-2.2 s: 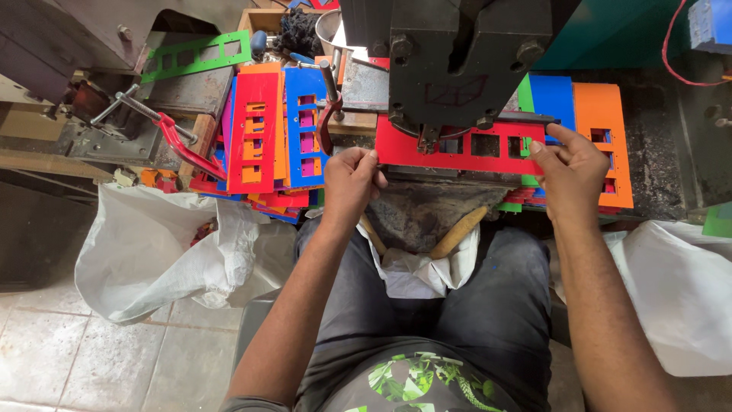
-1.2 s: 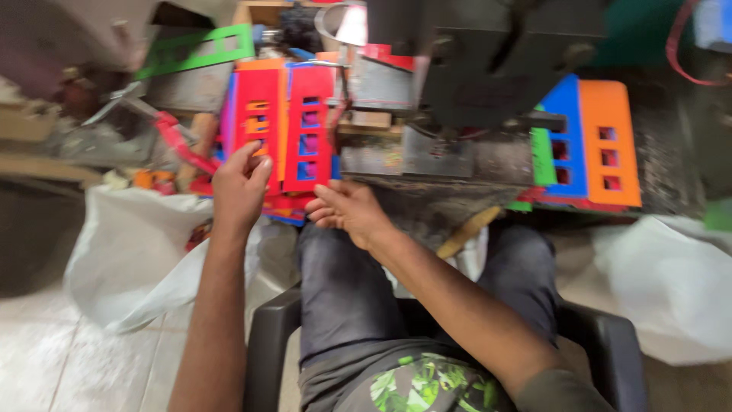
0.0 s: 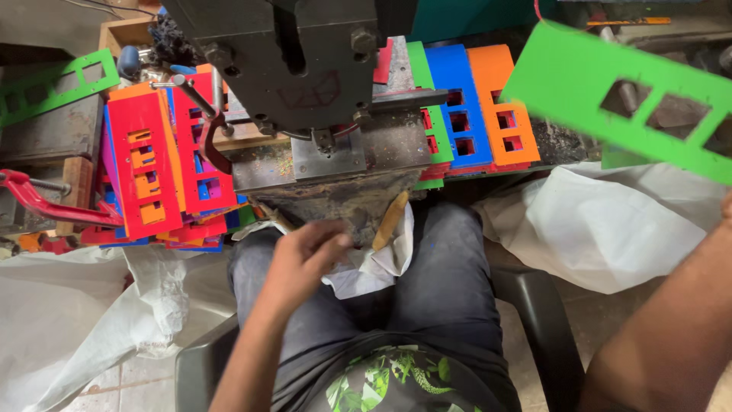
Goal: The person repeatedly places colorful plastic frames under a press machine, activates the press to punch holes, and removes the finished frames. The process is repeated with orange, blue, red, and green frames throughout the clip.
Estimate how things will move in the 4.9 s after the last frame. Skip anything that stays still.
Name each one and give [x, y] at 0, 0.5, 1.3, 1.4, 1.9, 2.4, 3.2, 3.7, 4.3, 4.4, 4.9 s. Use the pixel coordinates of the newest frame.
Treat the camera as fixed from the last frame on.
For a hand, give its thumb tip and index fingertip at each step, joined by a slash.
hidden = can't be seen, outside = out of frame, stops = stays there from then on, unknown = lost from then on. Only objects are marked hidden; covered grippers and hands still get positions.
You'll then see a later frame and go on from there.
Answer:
green plastic frame: [635, 101] [444, 193] [439, 127] [437, 127] [428, 128] [419, 130] [393, 132] [349, 139] [354, 145] [357, 146] [364, 146]
left hand: [345, 239]/[347, 226] [356, 220]/[365, 224] [371, 208]/[353, 156] [367, 210]/[351, 157] [364, 213]/[340, 158] [363, 215]/[335, 160] [340, 213]/[320, 161] [296, 219]/[283, 166] stops
right hand: [689, 127]/[685, 130] [536, 195]/[537, 163] [496, 144]/[507, 113] [494, 143]/[509, 103] [487, 150]/[501, 113] [483, 148]/[499, 113] [468, 150]/[486, 117] [431, 155]/[446, 121] [428, 153]/[442, 119] stops

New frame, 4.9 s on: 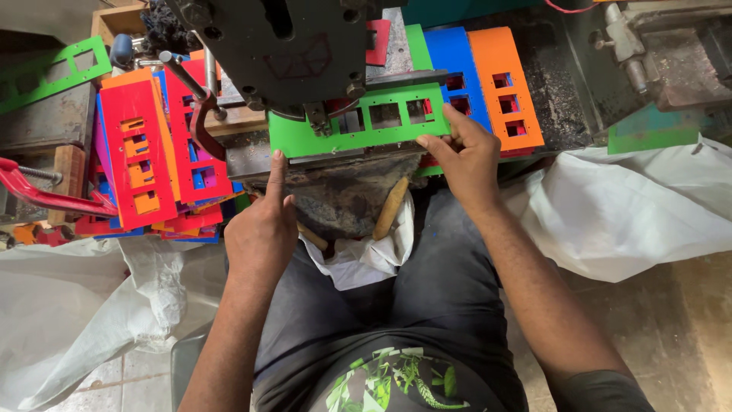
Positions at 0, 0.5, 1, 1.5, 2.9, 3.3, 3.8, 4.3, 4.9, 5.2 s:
green plastic frame: [359, 122] [362, 121] [362, 121] [362, 121] [363, 118] [363, 120] [364, 121] [365, 125] [259, 250] [125, 156]
left hand: [292, 203]/[274, 151] [292, 203]/[273, 151] [292, 203]/[274, 150] [292, 202]/[274, 151] [280, 177]/[266, 148] [271, 145]/[277, 164] [274, 142]/[281, 164] [281, 150]/[288, 168] [151, 219]/[156, 233] [83, 189]/[64, 181]
right hand: [423, 138]/[441, 104] [425, 137]/[443, 101] [425, 137]/[443, 104] [427, 137]/[443, 104] [431, 134]/[444, 97] [439, 124]/[444, 102] [445, 122]/[449, 105] [449, 125]/[452, 106] [347, 278]/[347, 284] [179, 215]/[182, 229]

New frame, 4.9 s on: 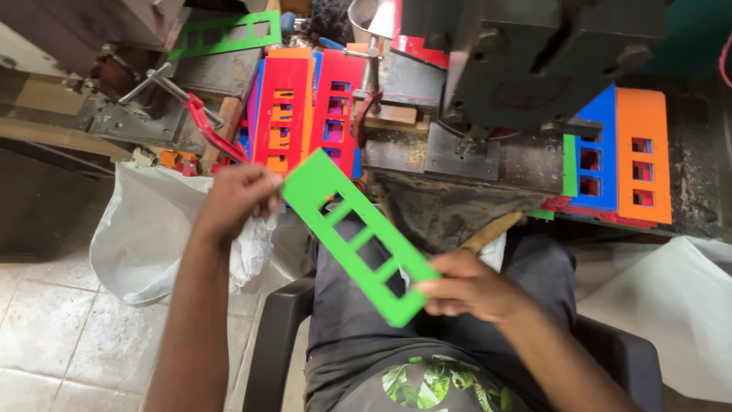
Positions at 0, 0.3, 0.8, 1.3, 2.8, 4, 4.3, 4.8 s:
green plastic frame: [360, 236] [277, 120] [285, 112] stops
green plastic frame: [570, 154] [570, 154] [570, 154] [570, 154] [557, 179] [553, 159] [549, 159] [498, 152]
left hand: [279, 180]/[278, 192] [243, 140]/[229, 129] [326, 194]/[320, 185] [419, 248]/[413, 236] [472, 192]/[481, 192] [446, 232]/[449, 191] [439, 239]/[439, 211] [443, 259]/[444, 245]
right hand: [428, 288]/[425, 293] [302, 183]/[298, 196] [511, 260]/[515, 248] [554, 181]/[566, 189] [605, 229]/[621, 191] [611, 198]/[627, 172] [606, 198]/[621, 173] [550, 189]/[566, 166]

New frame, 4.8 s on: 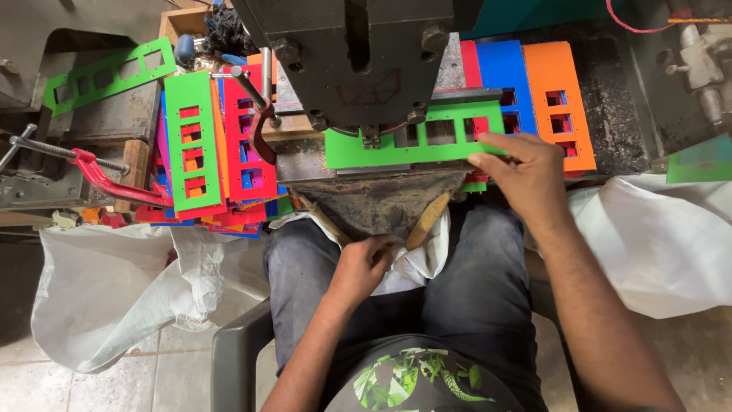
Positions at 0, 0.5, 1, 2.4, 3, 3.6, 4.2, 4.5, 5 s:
left hand: [393, 249]/[393, 235] [344, 184]/[332, 151] [339, 180]/[335, 152] [343, 175]/[336, 150] [344, 175]/[337, 150] [343, 178]/[337, 150] [346, 180]/[334, 147] [336, 175]/[322, 173] [343, 180]/[331, 179]
right hand: [472, 161]/[481, 135] [465, 157]/[474, 134] [466, 159]/[476, 134] [469, 153]/[493, 118] [470, 152]/[494, 118] [475, 155]/[490, 120] [520, 122]/[502, 135] [544, 113]/[509, 119] [517, 95]/[503, 110]

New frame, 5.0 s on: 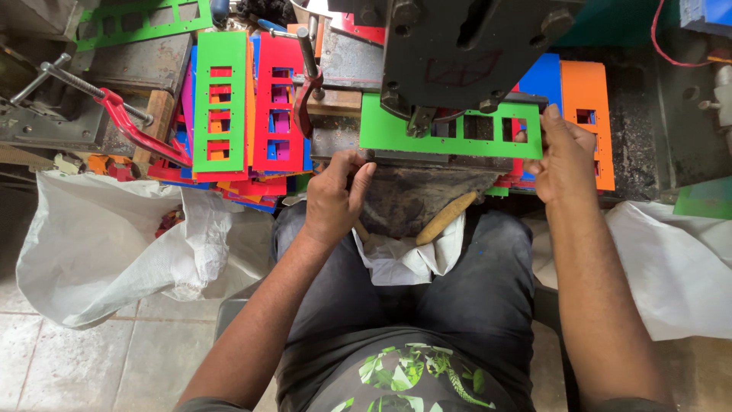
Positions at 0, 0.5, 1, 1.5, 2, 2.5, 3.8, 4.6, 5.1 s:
green plastic frame: [451, 128] [452, 126] [464, 141] [313, 221] [278, 109] [285, 97] stops
red plastic frame: [517, 92] [517, 92] [517, 92] [517, 92] [517, 92] [517, 92] [549, 170] [513, 132] [517, 132]
left hand: [371, 165]/[359, 162] [373, 164]/[361, 161] [392, 189]/[383, 175] [266, 184]/[279, 193] [265, 156]/[256, 140] [254, 123]/[250, 108] [467, 214]/[466, 199] [450, 185]/[438, 153] [419, 189]/[422, 147]
right hand: [551, 107]/[534, 119] [532, 107]/[523, 113] [547, 129]/[539, 131] [369, 266]/[378, 273] [299, 190]/[294, 184] [378, 248]/[371, 243] [634, 161]/[628, 162] [559, 165]/[574, 140] [556, 164]/[574, 138]

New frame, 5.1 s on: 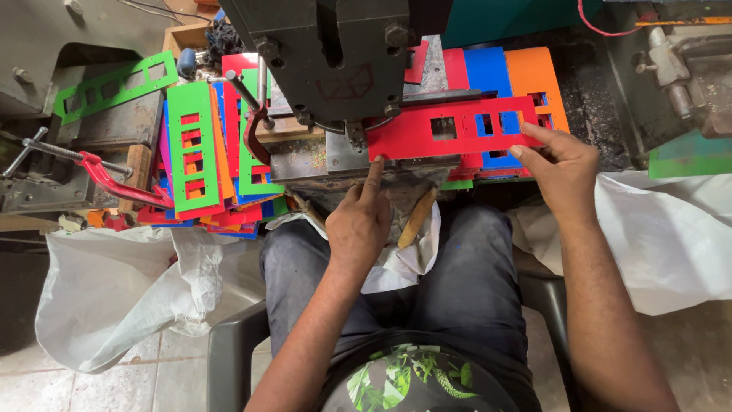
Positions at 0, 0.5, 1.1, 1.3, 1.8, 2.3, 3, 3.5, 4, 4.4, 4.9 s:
red plastic frame: [454, 128] [453, 129] [392, 135] stops
left hand: [385, 195]/[377, 156] [382, 193]/[377, 156] [322, 198]/[320, 162] [324, 198]/[320, 162] [324, 193]/[322, 160] [324, 194]/[323, 160] [324, 194]/[323, 160] [324, 194]/[323, 160] [325, 194]/[322, 160] [326, 195]/[323, 161] [324, 195]/[313, 208]
right hand: [513, 150]/[525, 122] [516, 149]/[534, 113] [457, 154]/[478, 122] [455, 154]/[473, 120] [457, 154]/[476, 120] [460, 152]/[479, 121] stops

